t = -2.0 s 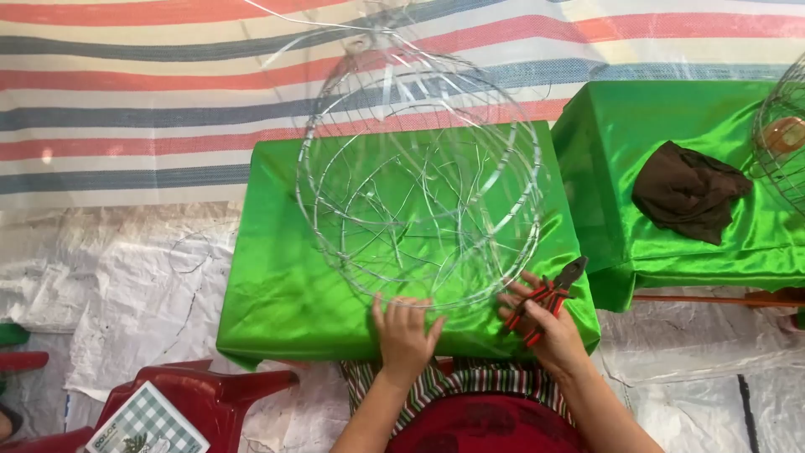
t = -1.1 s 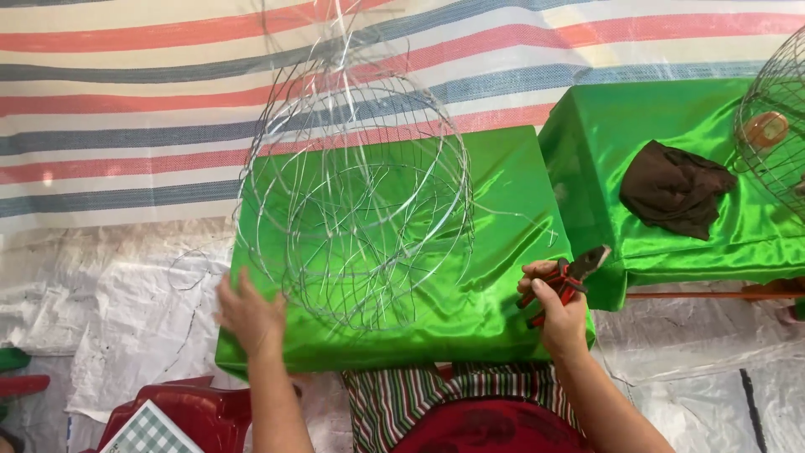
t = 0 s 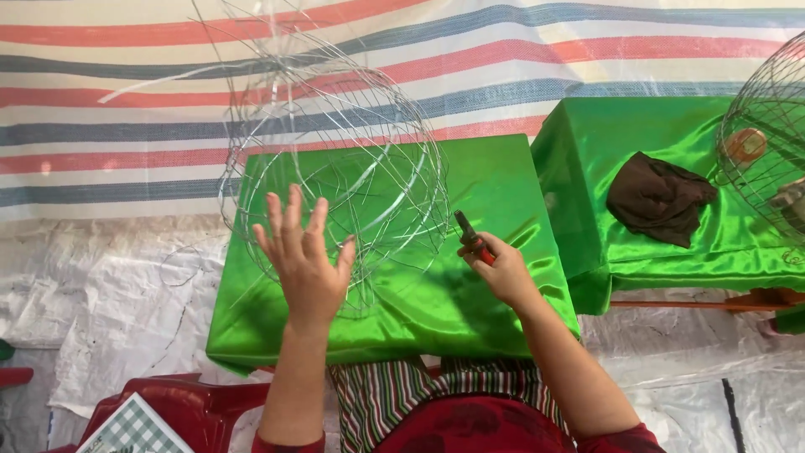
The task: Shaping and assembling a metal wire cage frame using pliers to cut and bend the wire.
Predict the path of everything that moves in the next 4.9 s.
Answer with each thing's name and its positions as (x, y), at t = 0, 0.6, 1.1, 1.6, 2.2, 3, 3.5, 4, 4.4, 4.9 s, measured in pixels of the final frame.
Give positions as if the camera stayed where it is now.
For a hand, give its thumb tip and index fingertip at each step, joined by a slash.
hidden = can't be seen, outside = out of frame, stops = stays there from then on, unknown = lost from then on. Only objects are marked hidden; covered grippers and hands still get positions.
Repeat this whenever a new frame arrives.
red and black pliers: (477, 244) (488, 252) (451, 261) (452, 266) (445, 265) (440, 265) (438, 274) (443, 280) (443, 276) (455, 268)
left hand: (349, 234)/(325, 199) (432, 284)/(427, 271) (443, 271)/(423, 275) (421, 260)/(398, 242) (410, 248)/(413, 239) (401, 242)/(409, 245) (414, 269)/(408, 277) (409, 284)/(403, 266) (412, 279)/(397, 264) (415, 277)/(404, 264)
right hand: (463, 261)/(465, 240) (469, 261)/(468, 254) (433, 268)/(435, 268) (433, 273)/(436, 269) (423, 274)/(428, 269) (417, 276)/(427, 271) (414, 283)/(423, 279) (417, 283)/(424, 277) (417, 280)/(425, 271) (427, 276)/(433, 265)

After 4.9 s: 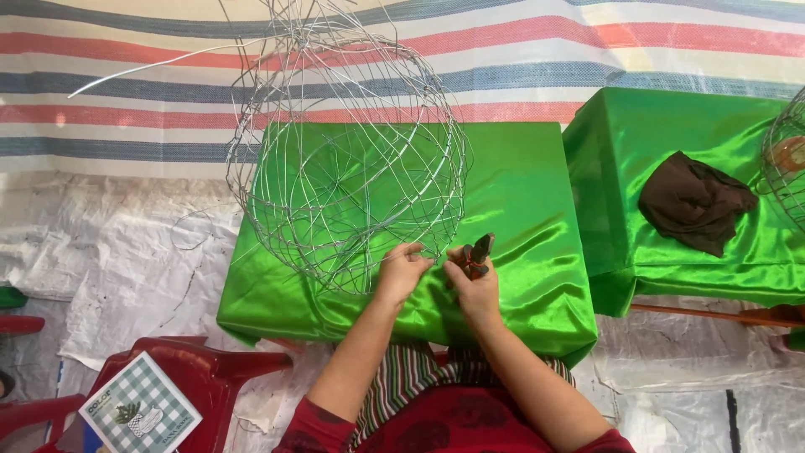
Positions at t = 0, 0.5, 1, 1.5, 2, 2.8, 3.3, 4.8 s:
silver wire cage frame: (347, 162) (352, 165) (354, 162) (359, 160) (356, 159) (369, 177) (374, 160) (383, 163)
red and black pliers: (474, 259) (458, 254) (453, 258) (452, 255) (452, 255) (479, 265) (484, 252) (491, 265)
left hand: (432, 264)/(420, 250) (423, 261)/(415, 248) (427, 259)/(421, 248) (424, 266)/(425, 250) (431, 269)/(423, 256) (442, 278)/(442, 272) (445, 263)/(447, 258) (452, 273)/(446, 269)
right hand: (444, 265)/(452, 254) (434, 270)/(441, 258) (429, 269)/(438, 261) (427, 269)/(437, 262) (428, 272)/(430, 263) (450, 273)/(456, 283) (454, 261)/(459, 262) (460, 263)/(461, 252)

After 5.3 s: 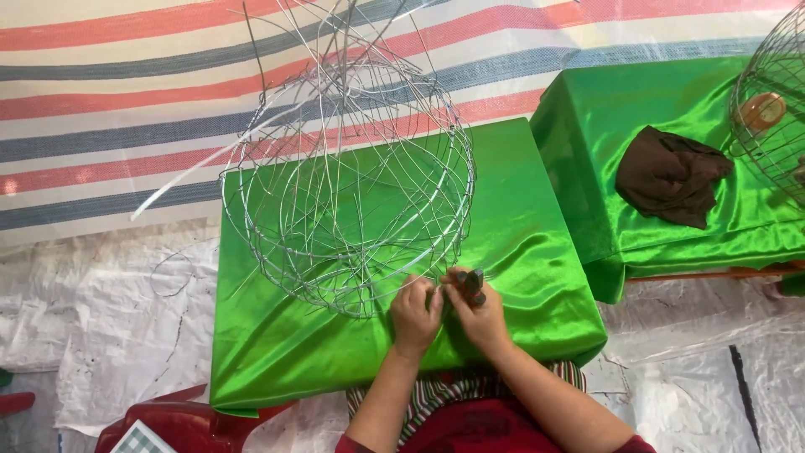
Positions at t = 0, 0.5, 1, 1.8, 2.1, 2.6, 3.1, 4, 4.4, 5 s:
red and black pliers: (472, 287) (466, 283) (463, 287) (479, 268) (475, 267) (486, 235) (466, 251) (461, 262) stops
left hand: (438, 288)/(433, 293) (439, 288)/(431, 296) (438, 292)/(432, 301) (433, 293)/(443, 285) (427, 288)/(433, 291) (408, 309)/(402, 305) (410, 300)/(406, 301) (412, 298)/(406, 296) (414, 298)/(401, 291) (415, 296)/(408, 295)
right hand: (446, 288)/(446, 273) (442, 290)/(442, 274) (438, 292)/(439, 281) (454, 282)/(460, 258) (455, 286)/(458, 259) (460, 242)/(471, 229) (448, 257)/(451, 253) (446, 268)/(441, 262) stops

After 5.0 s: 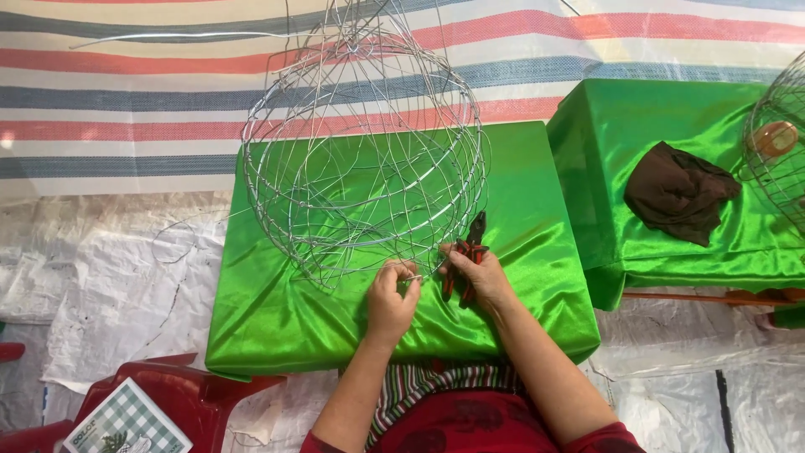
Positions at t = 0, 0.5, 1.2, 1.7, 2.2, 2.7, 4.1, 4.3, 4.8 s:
silver wire cage frame: (365, 161) (363, 160) (366, 159) (366, 160) (362, 156) (357, 146) (353, 139) (364, 145) (369, 144)
red and black pliers: (468, 253) (455, 284) (437, 279) (450, 272) (461, 292) (483, 288) (453, 289) (460, 297) (461, 299)
left hand: (418, 281)/(411, 280) (423, 277)/(414, 276) (421, 281)/(421, 278) (422, 274)/(426, 263) (427, 279)/(424, 279) stops
right hand: (450, 258)/(449, 249) (430, 286)/(431, 279) (435, 287)/(426, 273) (445, 277)/(436, 269) (445, 293)/(444, 292) (465, 289)/(457, 280) (428, 285)/(434, 287) (439, 295)/(440, 296) (440, 301)/(433, 287)

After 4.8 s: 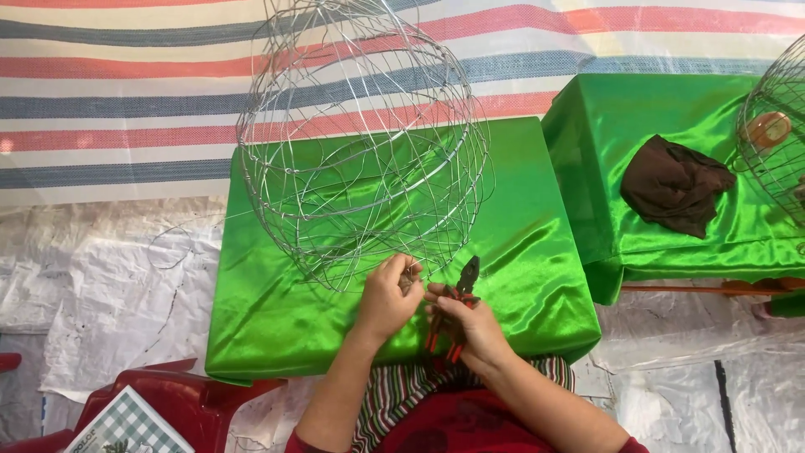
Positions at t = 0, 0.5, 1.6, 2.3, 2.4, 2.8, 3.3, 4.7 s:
silver wire cage frame: (362, 146) (360, 143) (367, 176) (372, 173) (373, 172) (378, 165) (375, 166) (373, 169)
red and black pliers: (458, 299) (484, 272) (503, 279) stops
left hand: (416, 281)/(418, 276) (414, 283)/(416, 277) (437, 299)/(435, 287) (438, 287)/(420, 265) (440, 286)/(413, 261) (440, 293)/(428, 270) (440, 291)/(429, 273) (436, 281)/(430, 277)
right hand: (437, 302)/(430, 288) (483, 295)/(492, 256) (435, 291)/(435, 281) (434, 288)/(445, 258) (433, 285)/(445, 255) (440, 287)/(454, 256) (449, 285)/(447, 259) (446, 288)/(464, 267)

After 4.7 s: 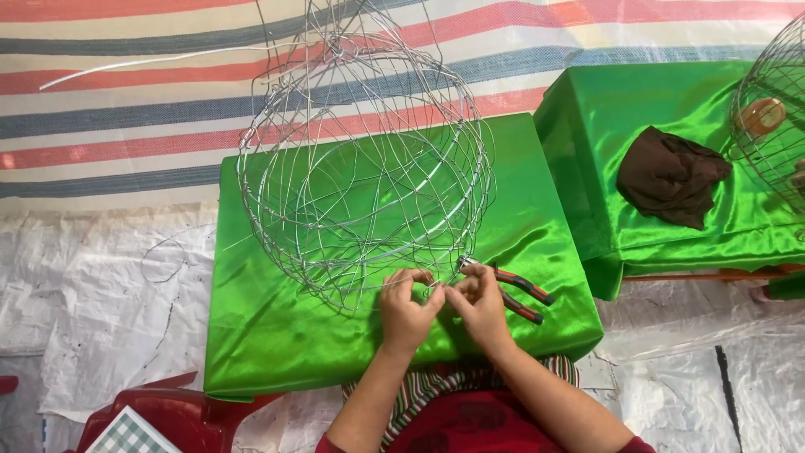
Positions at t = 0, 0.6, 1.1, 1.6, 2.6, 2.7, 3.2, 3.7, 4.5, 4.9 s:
silver wire cage frame: (366, 175) (371, 177) (371, 185) (368, 183) (371, 175) (371, 175) (371, 175) (374, 177) (397, 199) (399, 201)
left hand: (436, 285)/(430, 281) (440, 290)/(436, 295) (448, 292)/(444, 299) (452, 297)/(443, 298) (444, 303)/(432, 289) (429, 317)/(417, 297) (308, 398)/(307, 394) (286, 398)/(303, 366) (276, 299)/(279, 284) (286, 287)/(276, 283)
right hand: (446, 291)/(463, 269) (442, 284)/(443, 280) (444, 288)/(451, 284) (453, 283)/(453, 275) (456, 295)/(448, 284) (464, 293)/(457, 281) (480, 285)/(508, 248) (432, 269)/(451, 237) (464, 303)/(468, 269) (466, 293)/(471, 275)

